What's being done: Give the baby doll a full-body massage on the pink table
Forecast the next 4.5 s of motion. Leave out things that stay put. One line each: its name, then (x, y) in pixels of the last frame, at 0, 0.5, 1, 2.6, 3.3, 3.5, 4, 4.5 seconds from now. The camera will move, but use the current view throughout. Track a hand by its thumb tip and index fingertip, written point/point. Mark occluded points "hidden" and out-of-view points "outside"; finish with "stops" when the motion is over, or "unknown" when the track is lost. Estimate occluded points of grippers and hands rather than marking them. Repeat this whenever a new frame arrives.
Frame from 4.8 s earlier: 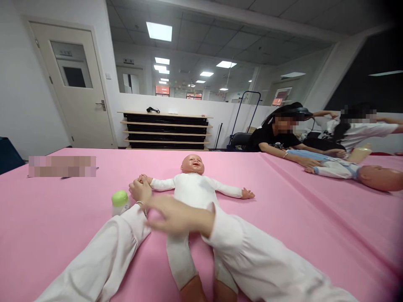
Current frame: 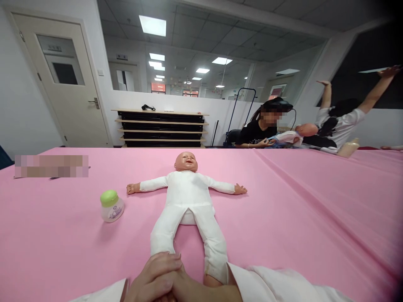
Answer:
baby doll in white onesie: (188, 199) (188, 198) (188, 199) (188, 200) (192, 210) (195, 210) (191, 208) (190, 204)
right hand: (164, 294)/(141, 285) outside/(157, 301) outside unknown

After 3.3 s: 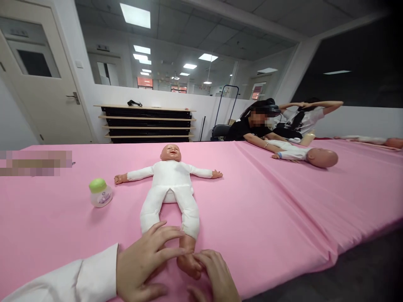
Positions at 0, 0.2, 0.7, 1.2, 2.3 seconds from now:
left hand: (168, 279)/(188, 251) (191, 260)/(208, 235) (209, 252)/(224, 225) (215, 247)/(215, 240) (214, 265)/(216, 249)
right hand: (191, 284)/(193, 259) (196, 267)/(196, 256) (218, 236)/(216, 227) (196, 247)/(212, 214) (218, 270)/(208, 221)

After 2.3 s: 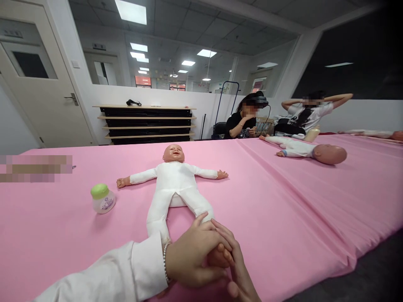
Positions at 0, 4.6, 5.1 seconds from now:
left hand: (229, 279)/(230, 261) (227, 263)/(227, 257) (221, 261)/(213, 255)
right hand: (235, 288)/(219, 229) (232, 254)/(210, 227) unknown

